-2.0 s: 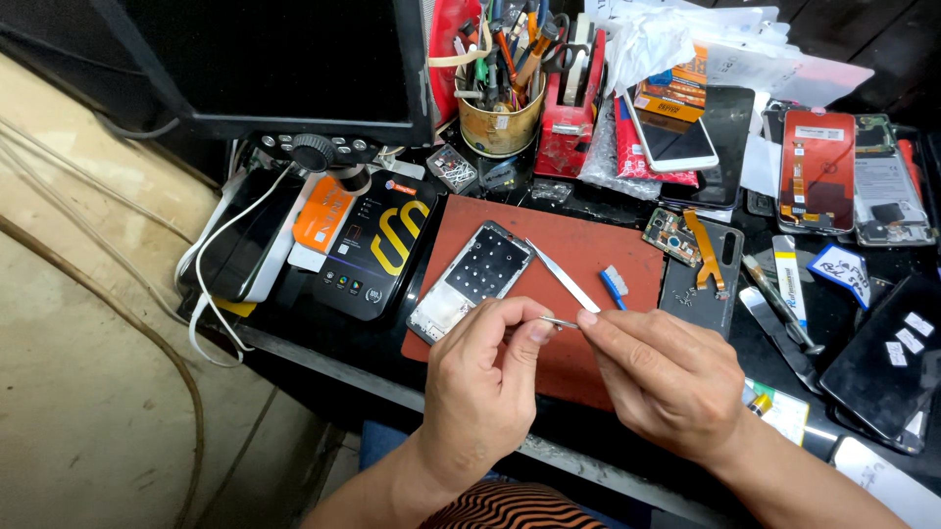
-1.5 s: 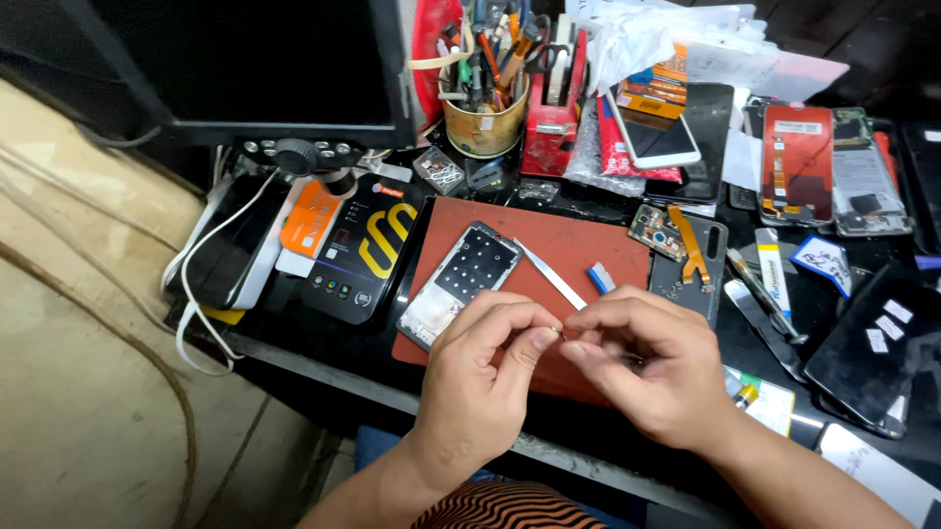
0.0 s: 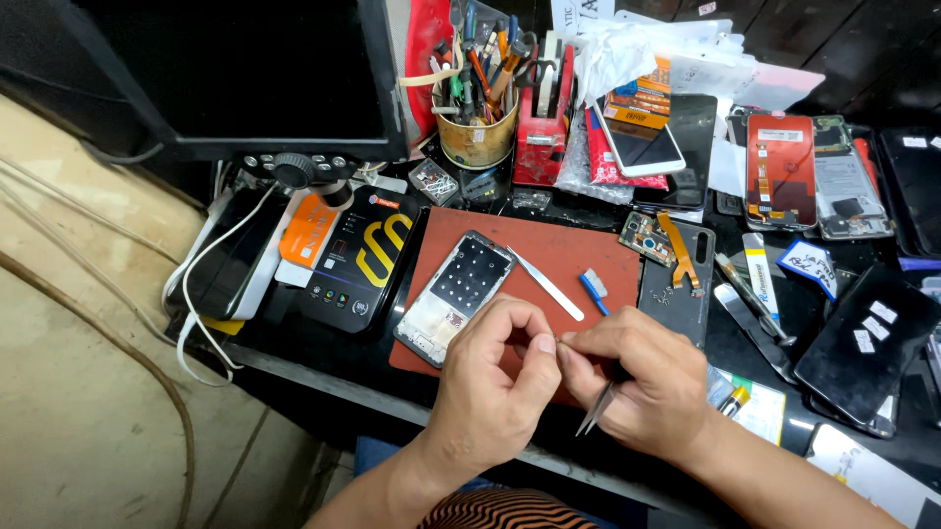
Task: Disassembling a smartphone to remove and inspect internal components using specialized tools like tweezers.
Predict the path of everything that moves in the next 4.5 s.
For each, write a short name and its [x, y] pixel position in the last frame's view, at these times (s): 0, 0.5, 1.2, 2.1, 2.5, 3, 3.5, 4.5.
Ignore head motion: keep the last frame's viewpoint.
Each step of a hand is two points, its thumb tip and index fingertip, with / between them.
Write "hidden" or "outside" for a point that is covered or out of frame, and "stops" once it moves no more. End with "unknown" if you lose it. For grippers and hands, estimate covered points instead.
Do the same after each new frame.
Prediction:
dark steel tweezers: [600, 403] [620, 354] [626, 354] [627, 357] [632, 331] [642, 320] [646, 313] [670, 298]
tiny flex cable strip: [559, 341] [550, 336] [562, 325] [560, 330] [574, 309] [564, 317] [548, 328] [572, 325]
left hand: [543, 337]/[544, 345] [543, 341]/[542, 350] [557, 327]/[556, 320] [547, 325]/[554, 327] [540, 324]/[547, 312] [546, 334]/[554, 314] [533, 323]/[542, 329] [547, 329]/[555, 311]
right hand: [560, 347]/[569, 345] [557, 352]/[555, 346] [565, 335]/[564, 333] [563, 340]/[563, 337] [579, 322]/[580, 324] [570, 327]/[570, 334] [573, 324]/[558, 319] [588, 330]/[593, 317]

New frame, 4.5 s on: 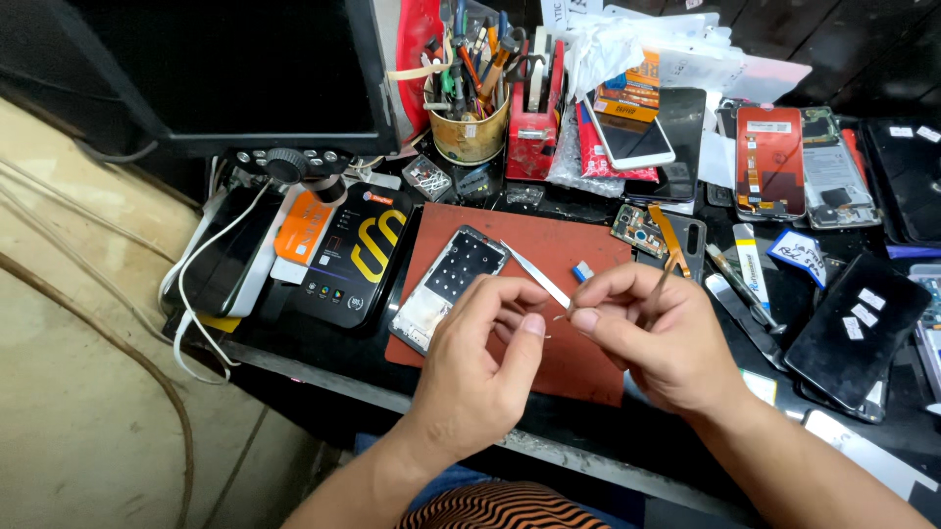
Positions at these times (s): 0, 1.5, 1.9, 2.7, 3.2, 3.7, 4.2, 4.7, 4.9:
dark steel tweezers: [657, 288] [616, 366] [613, 378] hidden hidden hidden [598, 379] [585, 388] [582, 391]
tiny flex cable strip: [562, 316] [550, 333] [550, 334] [550, 325] [555, 320] [557, 319] [550, 330] stops
left hand: [536, 319]/[544, 301] [537, 333]/[543, 336] [538, 332]/[544, 335] [539, 326]/[548, 320] [543, 316]/[552, 317] [545, 321]/[555, 319] [541, 328]/[547, 327] stops
right hand: [578, 321]/[582, 308] [552, 340]/[559, 341] [552, 340]/[558, 341] [556, 334]/[561, 335] [556, 326]/[562, 330] [559, 322]/[564, 328] [552, 332]/[560, 336] stops

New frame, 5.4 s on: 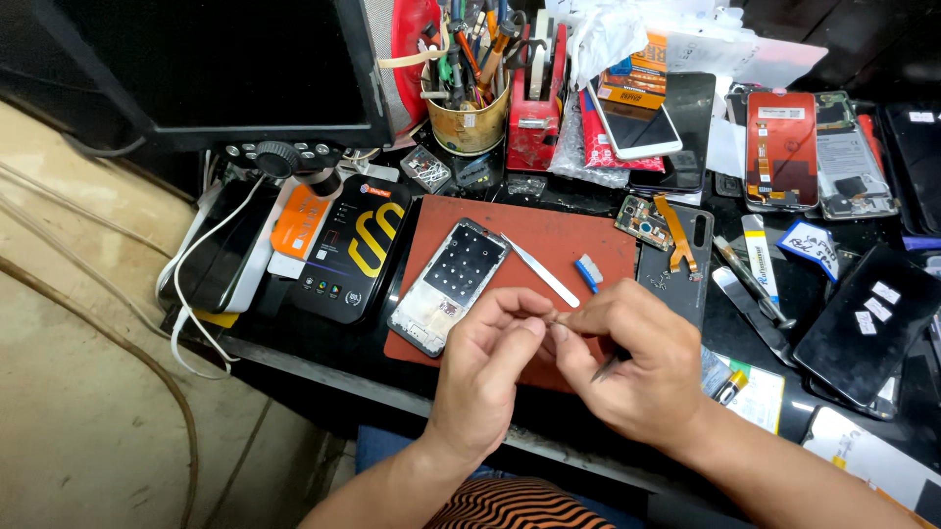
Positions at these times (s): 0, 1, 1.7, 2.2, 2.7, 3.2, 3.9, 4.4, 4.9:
dark steel tweezers: [609, 366] [654, 337] [637, 349] [625, 359] [619, 363] [619, 375] [590, 409] [573, 413] [572, 378]
tiny flex cable strip: [551, 320] [560, 313] [555, 322] [555, 322] [548, 330] [556, 328] [550, 338] [543, 337] [521, 329]
left hand: [538, 324]/[548, 311] [551, 325]/[546, 313] [543, 328]/[542, 311] [539, 329]/[541, 313] [537, 334]/[545, 322] [546, 332]/[548, 320] [538, 335]/[545, 338] [536, 338]/[540, 335] [515, 333]/[522, 326]
right hand: [557, 323]/[566, 331] [572, 317]/[568, 320] [563, 330]/[557, 324] [563, 333]/[558, 331] [561, 334]/[556, 334] [562, 330]/[561, 331] [554, 343]/[560, 339] [546, 338]/[551, 342] [520, 335]/[532, 340]

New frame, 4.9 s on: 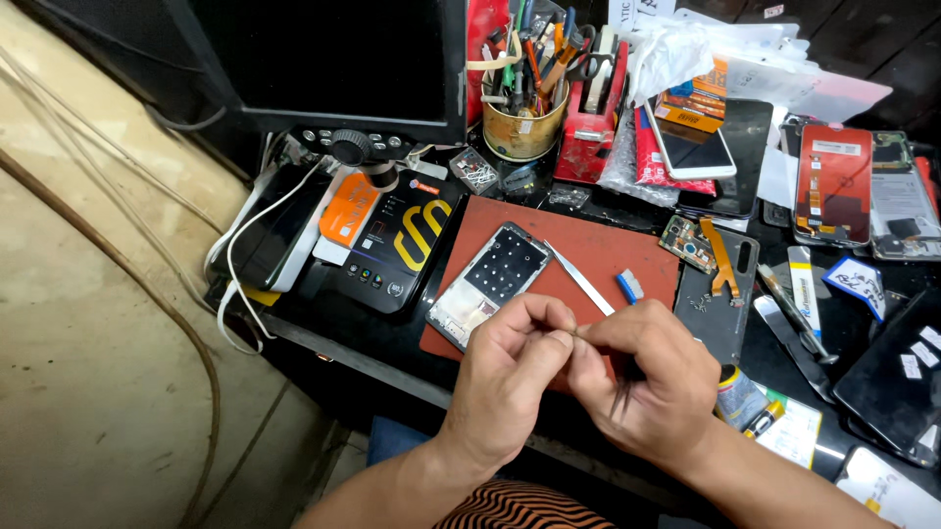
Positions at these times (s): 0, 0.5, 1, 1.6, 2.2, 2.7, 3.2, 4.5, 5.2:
smartphone mid-frame chassis: [488, 285] [488, 285] [488, 285] [488, 285] [499, 280] [518, 326] [538, 310] [517, 314] [517, 318]
dark steel tweezers: [625, 386] [636, 393] [636, 394] hidden hidden hidden [613, 357] [554, 366] [573, 366]
tiny flex cable strip: [573, 334] [581, 331] [578, 326] [630, 275] [640, 251] [594, 276] [577, 301] [542, 312] [552, 316]
left hand: [565, 337]/[572, 331] [564, 326]/[576, 327] [565, 330]/[574, 326] [580, 323]/[572, 330] [521, 305]/[497, 250] [520, 310]/[550, 315] [511, 320]/[529, 297] [516, 315]/[527, 315] [512, 323]/[539, 315]
right hand: [576, 339]/[586, 345] [588, 336]/[592, 339] [585, 333]/[587, 332] [636, 289]/[640, 289] [646, 258]/[651, 255] [599, 282]/[600, 276] [613, 316]/[586, 295] [558, 327]/[551, 311] [584, 323]/[560, 290]

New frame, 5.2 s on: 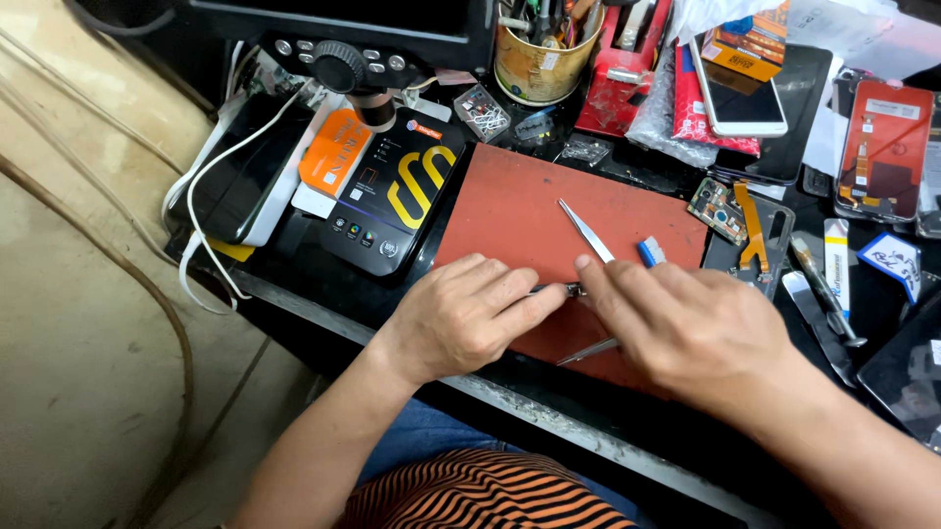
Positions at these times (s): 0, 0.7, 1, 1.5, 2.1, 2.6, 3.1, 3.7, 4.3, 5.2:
smartphone mid-frame chassis: [538, 294] [574, 303] [584, 327] [603, 350] [595, 354] [613, 367] [605, 371] [611, 373] [646, 253] [661, 255]
dark steel tweezers: [595, 348] [656, 354] [673, 394] [681, 427] [667, 430] [733, 417] [732, 433] [759, 377] [732, 233] [750, 228]
tiny flex cable strip: [575, 291] [599, 301] [614, 323] hidden hidden [640, 362] [645, 370] [662, 345] hidden hidden
left hand: [531, 298]/[561, 289] [552, 312]/[580, 301] [550, 332]/[562, 338] [584, 369]/[574, 375] [584, 379]/[570, 373] [583, 381]/[602, 364] [586, 379]/[624, 369] [607, 380]/[631, 335] [614, 287]/[596, 248] [616, 262]/[603, 268]
right hand: [611, 301]/[586, 262] [623, 309]/[615, 277] [645, 335]/[634, 298] [687, 387]/[623, 347] [645, 384]/[614, 350] [655, 358]/[645, 327] [658, 370]/[651, 339] [678, 352]/[659, 324] [646, 245]/[622, 175] [658, 249]/[647, 170]

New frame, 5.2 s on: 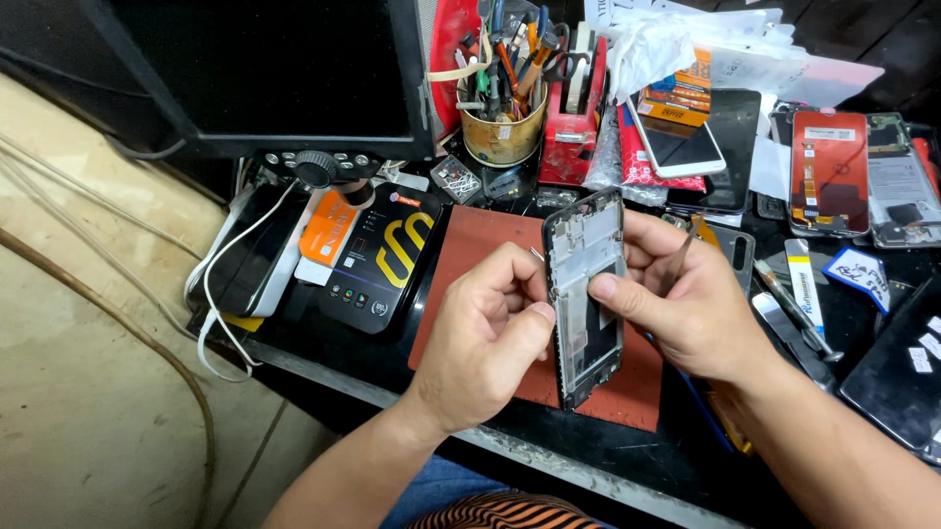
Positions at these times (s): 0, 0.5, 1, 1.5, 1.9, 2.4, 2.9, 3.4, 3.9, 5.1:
smartphone mid-frame chassis: [585, 298] [591, 297] [593, 298] [596, 297] [596, 299] [594, 299] [592, 301] [591, 315] [592, 322] [588, 327]
dark steel tweezers: [675, 264] [697, 284] [710, 292] [711, 279] [713, 286] [711, 304] [714, 311] [685, 274] [685, 264] [710, 291]
left hand: [551, 307]/[539, 314] [546, 310]/[538, 317] [548, 312]/[538, 314] [542, 315]/[539, 315] [545, 318]/[535, 315] [542, 323]/[536, 318] [544, 325]/[539, 318] [550, 324]/[546, 326] [550, 318]/[547, 330] [527, 306]/[533, 324]
right hand: [597, 291]/[584, 221] [601, 296]/[597, 233] [613, 308]/[639, 224] [607, 294]/[603, 236] [606, 298]/[607, 236] [604, 304]/[611, 246] [606, 309]/[617, 254] [601, 301]/[590, 233] [600, 304]/[577, 242] [596, 312]/[594, 251]

